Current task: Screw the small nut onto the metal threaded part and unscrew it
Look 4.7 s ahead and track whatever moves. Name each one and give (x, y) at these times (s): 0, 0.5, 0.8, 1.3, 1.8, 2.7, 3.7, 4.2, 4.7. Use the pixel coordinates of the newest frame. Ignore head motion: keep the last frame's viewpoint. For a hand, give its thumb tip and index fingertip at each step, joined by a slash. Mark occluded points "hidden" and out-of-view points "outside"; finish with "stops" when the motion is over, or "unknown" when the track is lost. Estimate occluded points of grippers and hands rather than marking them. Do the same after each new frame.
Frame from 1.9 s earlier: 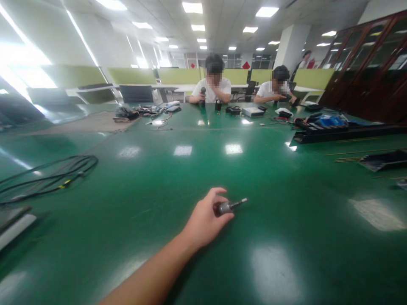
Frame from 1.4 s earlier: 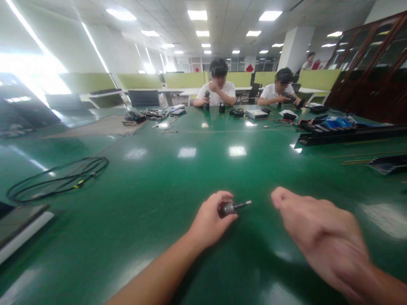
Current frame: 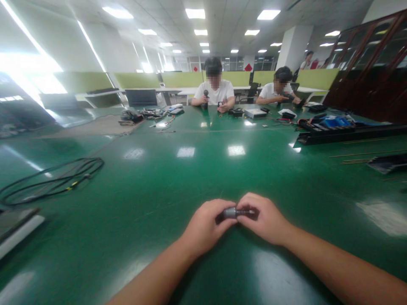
metal threaded part with cylindrical body: (233, 213) (234, 212) (234, 212) (233, 211) (232, 210) (231, 208) (227, 205) (225, 204) (211, 193)
small metal nut: (239, 213) (239, 212) (239, 212) (239, 210) (239, 209) (240, 207) (243, 204) (244, 203) (246, 202)
left hand: (235, 221)/(236, 209) (235, 220)/(237, 208) (234, 220)/(236, 208) (233, 220)/(235, 207) (233, 218)/(235, 206) (231, 216)/(233, 203) (229, 211)/(230, 199) (227, 209)/(229, 198) (218, 196)/(214, 191)
right hand: (241, 217)/(238, 215) (241, 216)/(239, 215) (240, 216)/(240, 215) (240, 214)/(239, 214) (240, 214)/(240, 214) (240, 210)/(241, 212) (244, 207)/(244, 208) (245, 206)/(245, 207) (245, 205)/(246, 205)

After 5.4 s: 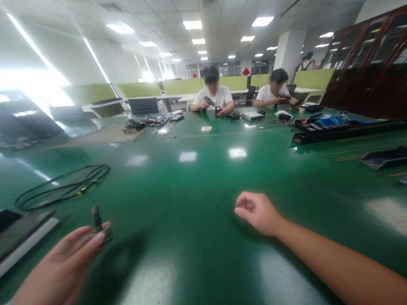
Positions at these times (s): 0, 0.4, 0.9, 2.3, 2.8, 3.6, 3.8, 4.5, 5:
metal threaded part with cylindrical body: hidden hidden hidden hidden hidden (214, 206) (216, 214) (220, 214) (220, 209)
right hand: (237, 211)/(238, 211) (235, 216)/(236, 215) (234, 217)/(235, 216) (231, 222)/(234, 221) (231, 222)/(233, 222) (232, 223)/(233, 221) (232, 225)/(233, 223) stops

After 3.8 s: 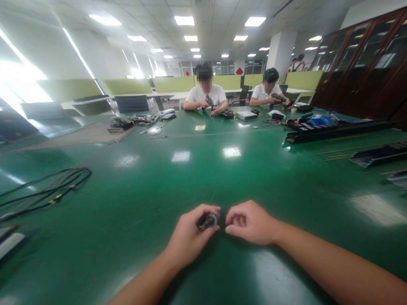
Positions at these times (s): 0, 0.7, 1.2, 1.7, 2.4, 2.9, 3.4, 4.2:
metal threaded part with cylindrical body: (210, 221) (214, 221) (214, 214) (211, 211) (209, 212) (216, 217) (220, 222) (220, 223)
left hand: (216, 226)/(219, 216) (219, 227)/(220, 215) (220, 224)/(219, 206) (218, 219)/(217, 203) (216, 219)/(211, 209) (220, 223)/(221, 212) (222, 229)/(224, 215) (221, 229)/(224, 215)
right hand: (227, 231)/(228, 230) (228, 233)/(229, 231) (228, 234)/(228, 231) (228, 234)/(229, 231) (228, 233)/(227, 228) (230, 225)/(225, 212) (230, 226)/(226, 219) (228, 227)/(227, 224)

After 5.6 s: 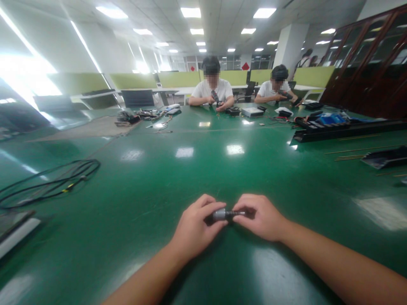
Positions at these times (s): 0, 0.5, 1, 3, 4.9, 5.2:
metal threaded part with cylindrical body: (223, 214) (221, 212) (217, 209) hidden hidden (154, 217)
left hand: (223, 221)/(227, 207) (221, 218)/(225, 205) (217, 214)/(222, 202) (181, 253)/(190, 231) unknown

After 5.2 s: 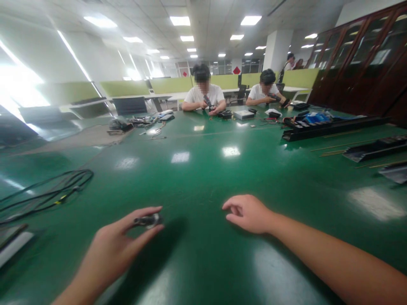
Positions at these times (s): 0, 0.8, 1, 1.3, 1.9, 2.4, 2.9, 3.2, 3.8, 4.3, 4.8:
metal threaded part with cylindrical body: (149, 221) (212, 213) (212, 211) (213, 210) (214, 214) (214, 212) (213, 209) (213, 209) (218, 213) (218, 216) (219, 217)
left hand: (174, 224)/(173, 207) (220, 220)/(218, 208) (221, 220)/(218, 209) (221, 219)/(217, 211) (217, 219)/(218, 208) (219, 219)/(218, 208) (220, 214)/(219, 205) (220, 215)/(219, 202) (222, 221)/(220, 210) stops

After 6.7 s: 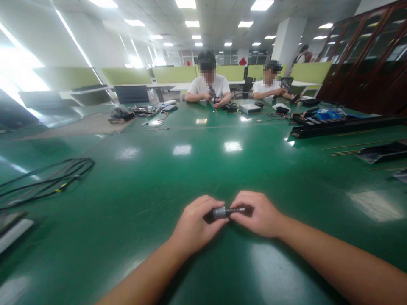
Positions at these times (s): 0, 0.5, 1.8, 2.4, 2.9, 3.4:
metal threaded part with cylindrical body: (223, 211) (221, 209) (214, 202) (145, 215) hidden hidden
small metal nut: (231, 210) (233, 207) (239, 200) hidden hidden hidden
right hand: (233, 216)/(232, 213) (235, 212)/(234, 211) (240, 206)/(240, 204) (237, 211)/(239, 210) (235, 212)/(237, 211) (234, 214)/(234, 213)

